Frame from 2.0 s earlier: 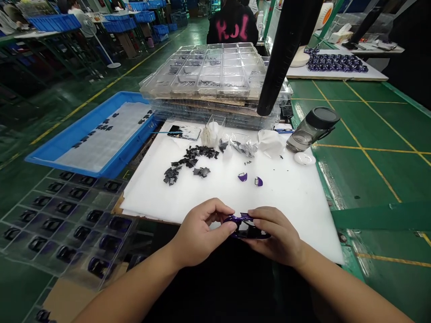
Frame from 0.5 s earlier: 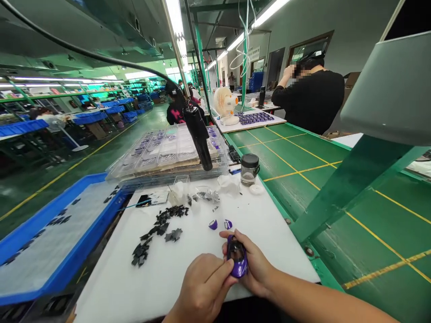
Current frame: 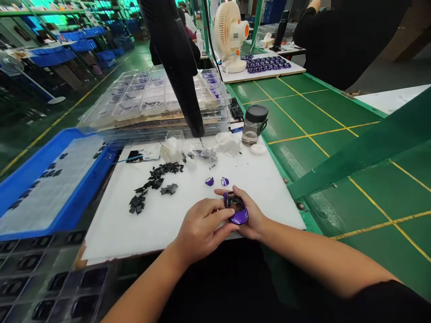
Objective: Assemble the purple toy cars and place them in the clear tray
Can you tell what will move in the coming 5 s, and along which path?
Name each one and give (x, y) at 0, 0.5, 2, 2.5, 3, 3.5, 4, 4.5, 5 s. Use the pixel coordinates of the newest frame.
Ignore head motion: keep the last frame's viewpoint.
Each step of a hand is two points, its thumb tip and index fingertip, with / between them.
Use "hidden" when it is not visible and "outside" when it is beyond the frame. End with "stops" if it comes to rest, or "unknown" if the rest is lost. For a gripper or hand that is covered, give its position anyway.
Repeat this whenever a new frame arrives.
purple toy car body: (235, 207) (234, 207) (234, 209) (233, 209) (236, 213) (227, 205) (223, 207) (221, 218) (205, 221)
left hand: (235, 224)/(236, 212) (233, 222)/(240, 211) (237, 224)/(235, 213) (233, 226)/(239, 217) (247, 234)/(232, 213) (223, 225)/(212, 205) (213, 228)/(208, 209) (206, 222)/(207, 219) (200, 200)/(200, 204)
right hand: (232, 186)/(218, 192) (232, 185)/(217, 192) (231, 187)/(217, 192) (231, 187)/(217, 191) (232, 190)/(214, 194) (237, 189)/(227, 181) (228, 207)/(228, 185) (224, 232)/(229, 200) (212, 204)/(198, 211)

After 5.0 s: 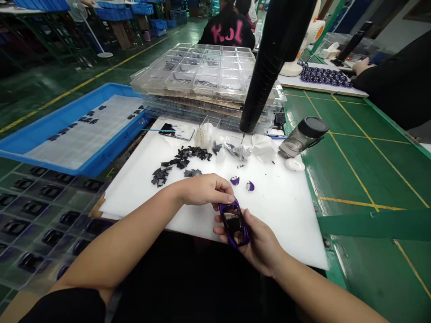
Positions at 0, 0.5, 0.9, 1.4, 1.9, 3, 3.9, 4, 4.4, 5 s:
purple toy car body: (234, 223) (236, 213) (236, 213) (236, 214) (236, 214) (233, 215) (233, 217) (233, 215) (237, 213) (241, 212)
left hand: (238, 201)/(232, 204) (236, 188)/(237, 191) (238, 188)/(237, 191) (236, 189)/(237, 192) (237, 191)/(238, 193) (242, 199)/(236, 197) (243, 193)/(235, 195) (242, 188)/(233, 195) (239, 180)/(234, 189) (240, 182)/(235, 189)
right hand: (244, 208)/(225, 208) (246, 201)/(225, 204) (246, 202)/(224, 203) (245, 203)/(224, 203) (246, 204)/(225, 204) (242, 205)/(225, 209) (241, 202)/(224, 207) (241, 202)/(223, 206) (244, 201)/(227, 203) (250, 200)/(234, 199)

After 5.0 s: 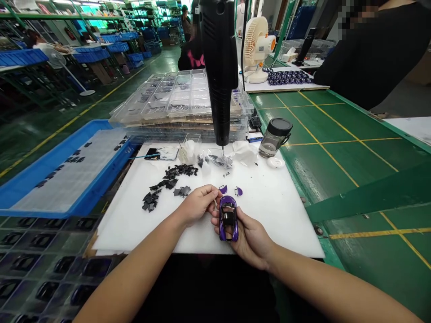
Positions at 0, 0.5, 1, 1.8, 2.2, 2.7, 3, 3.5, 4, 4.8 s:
left hand: (222, 190)/(221, 197) (222, 192)/(221, 198) (222, 192)/(221, 198) (222, 193)/(220, 198) (222, 193)/(221, 196) (222, 193)/(221, 198) (221, 194)/(221, 196) (224, 200)/(226, 198) (228, 205)/(220, 212) (229, 202)/(220, 209)
right hand: (235, 205)/(219, 207) (234, 206)/(217, 209) (233, 206)/(217, 207) (233, 206)/(216, 211) (233, 206)/(217, 210) (234, 206)/(217, 211) (233, 206)/(217, 211) (233, 208)/(218, 213) (232, 209)/(216, 219) (230, 207)/(214, 220)

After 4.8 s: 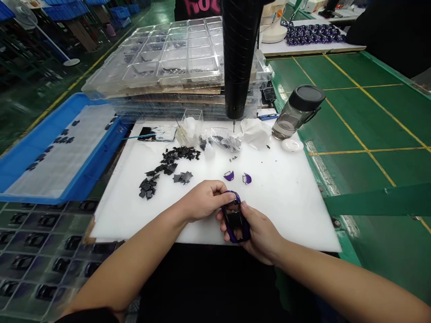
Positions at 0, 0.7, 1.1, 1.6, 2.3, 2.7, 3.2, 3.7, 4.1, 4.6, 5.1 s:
left hand: (239, 195)/(227, 201) (237, 195)/(228, 202) (235, 191)/(226, 203) (223, 205)/(230, 203) (221, 208)/(229, 203) (223, 206)/(229, 203) (224, 205)/(230, 204) (225, 205)/(231, 206) (228, 205)/(229, 205) (238, 202)/(223, 205) (234, 195)/(226, 204)

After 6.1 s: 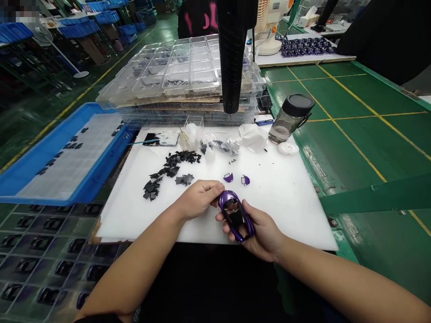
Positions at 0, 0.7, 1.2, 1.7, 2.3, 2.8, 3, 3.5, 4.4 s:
purple toy car body: (236, 216) (238, 213) (245, 207) (242, 208) (240, 208) (239, 207) (237, 209) stops
left hand: (228, 186)/(223, 202) (226, 198)/(231, 192) (228, 208)/(236, 189) (229, 208)/(232, 189) (222, 192)/(230, 188) (224, 194)/(233, 186) (225, 195)/(232, 190) (227, 189)/(230, 186) (225, 190)/(230, 187)
right hand: (239, 198)/(221, 207) (235, 223)/(234, 196) (239, 220)/(246, 191) (237, 220)/(235, 200) (247, 195)/(231, 202) (244, 190)/(230, 197) (242, 192)/(228, 199) (239, 194)/(225, 201) (242, 193)/(225, 202)

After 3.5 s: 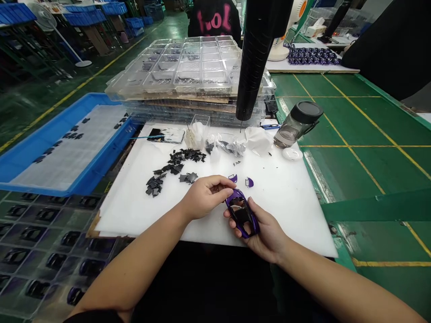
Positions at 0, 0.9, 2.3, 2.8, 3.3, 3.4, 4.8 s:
purple toy car body: (242, 214) (243, 213) (245, 218) stops
left hand: (234, 190)/(237, 187) (232, 191)/(237, 189) (234, 208)/(244, 196) (234, 212)/(243, 200) stops
right hand: (246, 196)/(231, 202) (248, 195)/(231, 203) (245, 198)/(231, 210) (242, 201)/(226, 211) (242, 202)/(227, 211) stops

